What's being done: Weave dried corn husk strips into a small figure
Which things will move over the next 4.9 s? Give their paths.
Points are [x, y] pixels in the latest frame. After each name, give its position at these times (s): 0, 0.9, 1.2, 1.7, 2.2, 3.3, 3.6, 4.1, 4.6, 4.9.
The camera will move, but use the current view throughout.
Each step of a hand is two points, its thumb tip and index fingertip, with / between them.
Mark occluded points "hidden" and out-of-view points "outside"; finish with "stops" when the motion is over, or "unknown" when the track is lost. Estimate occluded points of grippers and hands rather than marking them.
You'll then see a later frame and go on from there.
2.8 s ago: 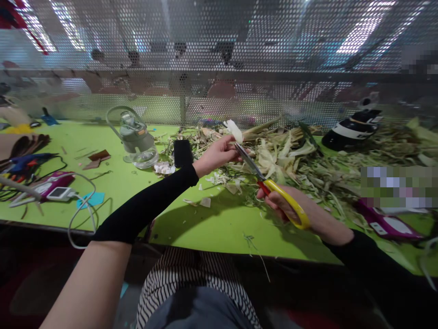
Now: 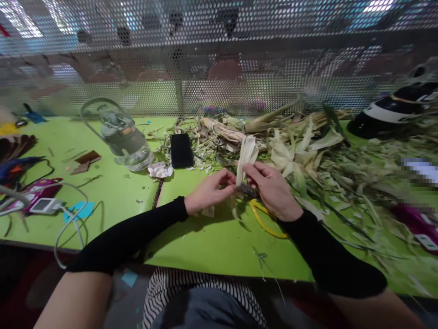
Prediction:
scissors with yellow and red handles: [259, 207] [259, 207] [259, 207] [262, 195] [280, 178] [267, 192] [264, 195] [290, 196] stops
pale corn husk strip figure: [244, 164] [245, 180] [248, 174] [223, 156] [218, 148] [226, 157] [217, 157] [229, 157] [223, 161] [223, 162]
left hand: [239, 185]/[236, 184] [247, 186]/[242, 195] [240, 180]/[242, 193] [220, 159]/[224, 170] [216, 152]/[223, 160] [224, 160]/[231, 170] [217, 153]/[227, 154] [230, 169]/[228, 173] [228, 168]/[224, 168] [223, 163]/[220, 162]
right hand: [239, 164]/[242, 174] [247, 160]/[243, 175] [269, 152]/[264, 165] [270, 201]/[271, 199] [271, 191]/[276, 184] unknown

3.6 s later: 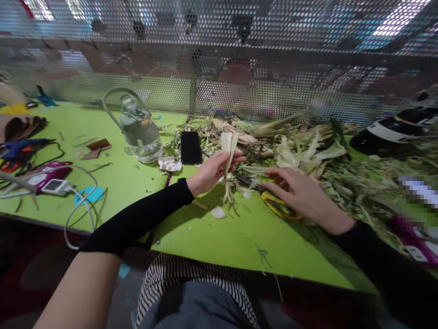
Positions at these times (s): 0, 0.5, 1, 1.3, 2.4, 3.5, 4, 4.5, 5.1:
scissors with yellow and red handles: [272, 196] [298, 200] stops
pale corn husk strip figure: [228, 157] [239, 158] [234, 162] [233, 162] [244, 159] [240, 162] [235, 162] [246, 170] [244, 173]
left hand: [229, 154]/[238, 155] [239, 170]/[237, 173] [238, 169]/[234, 168] [233, 163]/[229, 162] [238, 170]/[235, 170] [241, 169]/[236, 165] [232, 165]/[232, 169] [247, 176]/[240, 180] [246, 176]/[239, 178]
right hand: [258, 181]/[261, 179] [240, 161]/[243, 167] [242, 160]/[247, 167] [245, 159]/[248, 164] [237, 165]/[242, 170] [241, 164]/[246, 164] [251, 159]/[254, 156] [246, 162]/[242, 164] [249, 160]/[242, 165]

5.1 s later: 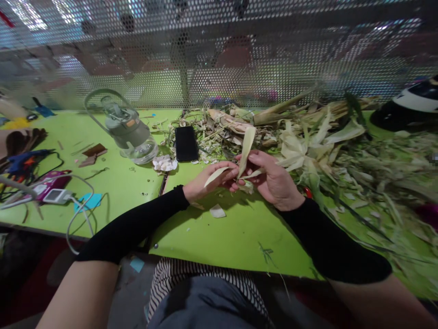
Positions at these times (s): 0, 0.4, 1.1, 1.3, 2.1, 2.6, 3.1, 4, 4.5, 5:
pale corn husk strip figure: [242, 166] [240, 173] [243, 165] [244, 164] [241, 165] [242, 165] [236, 163] [229, 159] [237, 159] [237, 158]
left hand: [243, 170]/[237, 173] [244, 175]/[236, 177] [240, 170]/[237, 173] [240, 166]/[239, 169] [243, 164]/[240, 173] [245, 166]/[242, 175] [236, 156]/[234, 167] [230, 155]/[227, 163] [242, 165]/[235, 165] [241, 163]/[234, 166]
right hand: [245, 152]/[239, 158] [270, 147]/[253, 141] [254, 143]/[256, 150] [257, 140]/[258, 149] [251, 145]/[258, 151] [248, 146]/[256, 149] [253, 150]/[256, 154] [236, 167]/[232, 169] [239, 154]/[237, 158] [241, 153]/[238, 151]

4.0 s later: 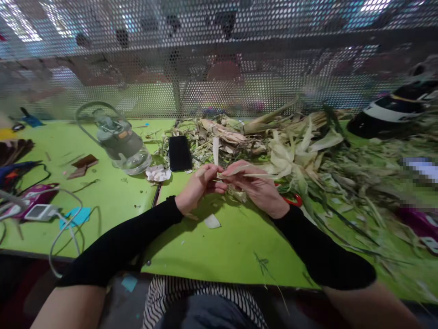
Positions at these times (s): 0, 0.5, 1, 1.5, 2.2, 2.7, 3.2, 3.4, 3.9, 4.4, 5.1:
pale corn husk strip figure: [220, 168] [229, 168] [228, 167] [215, 175] [224, 167] [217, 172] [215, 176] [216, 173] [218, 175] [225, 177] [226, 181]
left hand: [222, 164]/[219, 172] [233, 174]/[227, 174] [231, 172]/[226, 175] [233, 179]/[225, 180] [227, 171]/[223, 174] [213, 161]/[217, 167] [219, 170]/[220, 169] [223, 171]/[222, 171] [224, 175]/[223, 175] [230, 181]/[217, 173] [227, 181]/[227, 180]
right hand: [227, 176]/[223, 178] [230, 163]/[229, 167] [232, 162]/[229, 160] [223, 176]/[220, 166] [238, 159]/[242, 160] [230, 184]/[228, 191] [228, 177]/[223, 177] [226, 167]/[227, 174] [219, 173]/[225, 173] [218, 175]/[224, 176] [225, 172]/[227, 170]

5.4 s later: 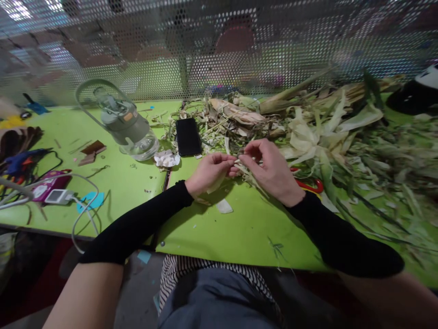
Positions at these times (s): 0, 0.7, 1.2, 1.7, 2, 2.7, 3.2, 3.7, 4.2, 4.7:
pale corn husk strip figure: [237, 164] [241, 156] [240, 153] [236, 150] [232, 160] [235, 159] [236, 157] [233, 154] [228, 160] [237, 155]
left hand: [234, 160]/[236, 160] [234, 157]/[234, 155] [236, 159]/[233, 153] [230, 155]/[227, 150] [235, 160]/[232, 155] [240, 166]/[236, 161] [241, 160]/[234, 162] [239, 156]/[232, 157] [236, 161]/[231, 161] [238, 158]/[236, 158]
right hand: [241, 155]/[245, 152] [245, 151]/[246, 153] [239, 154]/[244, 152] [232, 166]/[231, 168] [234, 162]/[231, 161] [237, 157]/[236, 161] [236, 156]/[246, 156] [236, 154]/[240, 157] [231, 163]/[231, 165] [235, 159]/[232, 162]

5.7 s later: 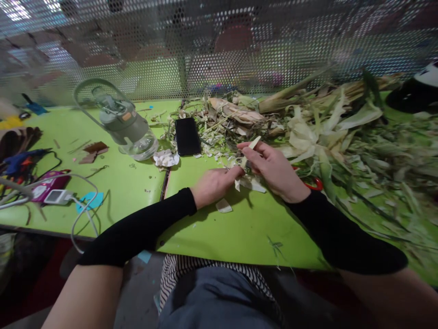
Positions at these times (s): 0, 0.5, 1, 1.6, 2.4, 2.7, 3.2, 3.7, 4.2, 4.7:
pale corn husk strip figure: [244, 164] [246, 162] [242, 168] [236, 163] [236, 162] [235, 161] [240, 161] [239, 161] [241, 156] [239, 161]
left hand: [233, 183]/[240, 180] [238, 179]/[241, 175] [246, 166]/[238, 166] [240, 172]/[236, 165] [241, 166]/[231, 162] [239, 169]/[233, 165] [237, 166]/[231, 160] [240, 169]/[232, 162] [232, 159]/[230, 158] [234, 160]/[230, 161]
right hand: [240, 148]/[237, 149] [242, 147]/[243, 147] [242, 161]/[242, 165] [246, 166]/[245, 168] [239, 169]/[239, 169] [240, 169]/[240, 172] [241, 165]/[243, 168] [237, 166]/[239, 169] [244, 145]/[248, 161] [236, 148]/[229, 157]

